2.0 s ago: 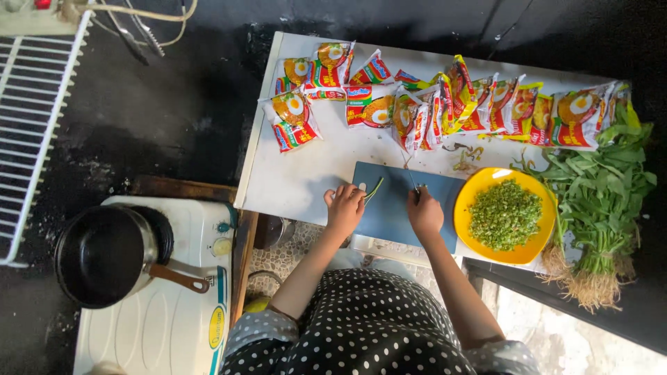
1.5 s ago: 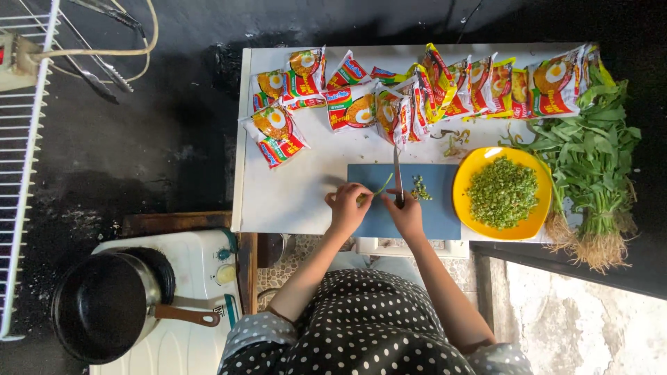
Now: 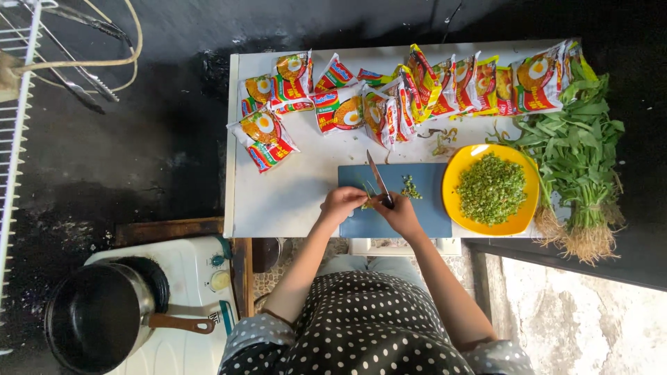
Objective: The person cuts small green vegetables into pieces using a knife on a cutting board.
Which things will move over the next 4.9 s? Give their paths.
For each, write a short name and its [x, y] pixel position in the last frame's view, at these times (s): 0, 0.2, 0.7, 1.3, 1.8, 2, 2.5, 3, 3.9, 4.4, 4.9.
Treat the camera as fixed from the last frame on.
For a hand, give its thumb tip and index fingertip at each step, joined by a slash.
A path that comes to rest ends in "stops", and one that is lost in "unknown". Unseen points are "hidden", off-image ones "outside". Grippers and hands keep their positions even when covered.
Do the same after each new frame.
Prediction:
kitchen knife with black handle: [379, 180] [386, 179] [416, 185] [409, 190] [405, 185] [399, 184] [394, 183] [383, 178] [402, 182] [398, 162] [395, 180]
curved green vegetable sprig: [369, 195] [374, 194] [380, 195] [377, 186] [373, 188] [371, 189] [370, 194] [365, 198] [361, 184] [367, 186] [366, 178]
left hand: [365, 200]/[366, 196] [371, 197]/[371, 195] [382, 186]/[383, 180] [385, 187]/[388, 184] [378, 187]/[380, 186] [377, 188]/[377, 186] [373, 189]/[372, 187] [364, 192]/[364, 189] [360, 186]/[354, 175] [366, 194]/[366, 189] [384, 200]/[382, 197]
right hand: [374, 204]/[377, 204] [379, 203]/[382, 205] [402, 199]/[395, 199] [396, 205]/[395, 206] [391, 199]/[389, 199] [386, 199]/[385, 200] [380, 198]/[380, 199] [368, 191]/[368, 195] [383, 195]/[383, 198] [383, 177]/[384, 178] [397, 199]/[397, 186]

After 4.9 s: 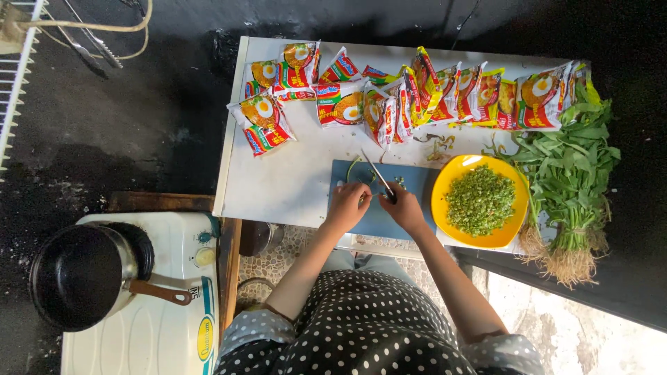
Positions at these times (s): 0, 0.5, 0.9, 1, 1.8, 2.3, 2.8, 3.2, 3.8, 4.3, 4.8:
kitchen knife with black handle: [381, 179] [388, 199] [386, 208] [389, 207] [398, 212] [403, 204] [411, 184] [402, 182] [411, 183] [406, 188] [395, 214]
thin green vegetable stem: hidden hidden hidden hidden hidden [378, 188] [385, 201] [376, 201] stops
left hand: [368, 198]/[366, 194] [359, 189]/[355, 185] [366, 189]/[363, 184] [365, 187]/[362, 182] [368, 192]/[365, 187] [376, 194]/[372, 190] [384, 205]/[382, 198] [377, 212]/[372, 197] [370, 207]/[368, 203] [350, 209]/[349, 201] [363, 212]/[364, 208]
right hand: [381, 198]/[383, 185] [393, 217]/[396, 204] [399, 235]/[394, 211] [400, 235]/[396, 211] [407, 239]/[404, 217] [411, 231]/[408, 209] [394, 197]/[395, 195] [384, 198]/[389, 194] [390, 199]/[398, 191] [393, 203]/[400, 195] [401, 228]/[408, 233]

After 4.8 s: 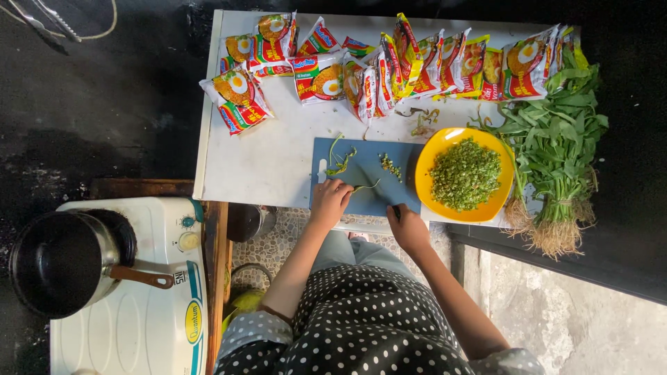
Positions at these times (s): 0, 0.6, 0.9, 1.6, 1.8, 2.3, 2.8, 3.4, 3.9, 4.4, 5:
left hand: [350, 194]/[351, 190] [334, 196]/[333, 194] [344, 195]/[344, 187] [356, 193]/[365, 183] stops
right hand: [389, 209]/[396, 214] [384, 211]/[394, 220] [382, 211]/[391, 221] [376, 218]/[384, 228] [377, 217]/[384, 228] [377, 216]/[384, 227] [377, 218]/[385, 228] [379, 206]/[386, 219] [377, 214]/[386, 226] [378, 211]/[387, 222] [382, 202]/[391, 213]

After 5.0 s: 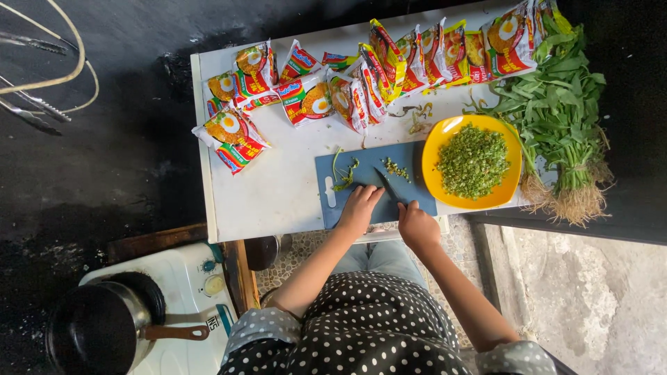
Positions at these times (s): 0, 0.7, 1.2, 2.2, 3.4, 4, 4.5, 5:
kitchen knife with black handle: [391, 191] [391, 201] [395, 205] [386, 203] [393, 210] [397, 216] [394, 216] [401, 203]
right hand: [400, 206]/[412, 215] [401, 218]/[413, 226] [404, 223]/[415, 232] [396, 220]/[408, 227] [400, 225]/[411, 233] [405, 231]/[415, 240] [403, 232]/[415, 239] [407, 222]/[419, 230]

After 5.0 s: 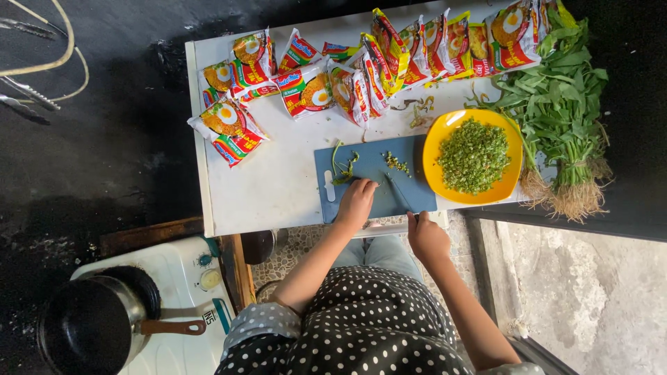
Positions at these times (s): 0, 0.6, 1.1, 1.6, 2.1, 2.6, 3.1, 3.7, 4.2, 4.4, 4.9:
kitchen knife with black handle: [401, 197] [394, 195] [397, 202] [403, 187] [406, 190] [402, 185] [396, 190] [395, 197] [386, 190] [396, 194] [397, 200]
left hand: [372, 192]/[375, 185] [374, 190]/[375, 183] [375, 187]/[374, 184] [381, 195]/[389, 177] [381, 185]/[390, 175] [374, 185]/[377, 170] [372, 191]/[371, 180] [376, 196]/[375, 182] stops
right hand: [408, 216]/[419, 224] [405, 213]/[418, 221] [406, 216]/[419, 222] [412, 205]/[424, 206] [416, 205]/[428, 206] [415, 207]/[422, 210] [416, 221]/[406, 194] [414, 226]/[397, 197] [406, 219]/[389, 188] [413, 222]/[396, 191] [415, 229]/[398, 199]

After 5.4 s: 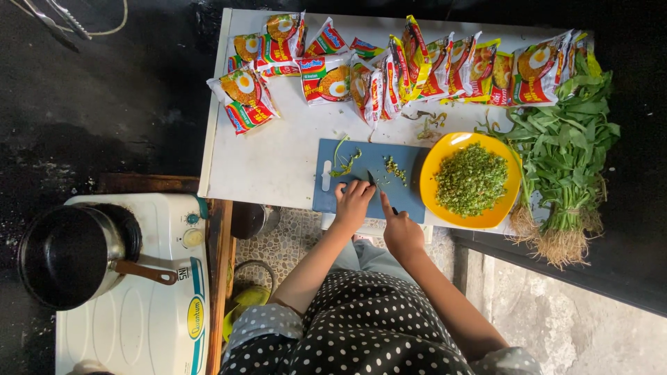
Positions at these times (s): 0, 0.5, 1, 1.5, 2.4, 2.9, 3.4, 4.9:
kitchen knife with black handle: [381, 194] [388, 207] [380, 197] [388, 205] [383, 198] [384, 207] [378, 196] [390, 207]
right hand: [394, 226]/[385, 193] [399, 241]/[390, 207] [393, 232]/[384, 198] [398, 238]/[388, 204] [393, 231]/[384, 196] [394, 241]/[385, 208] [390, 232]/[381, 198] [400, 238]/[391, 206]

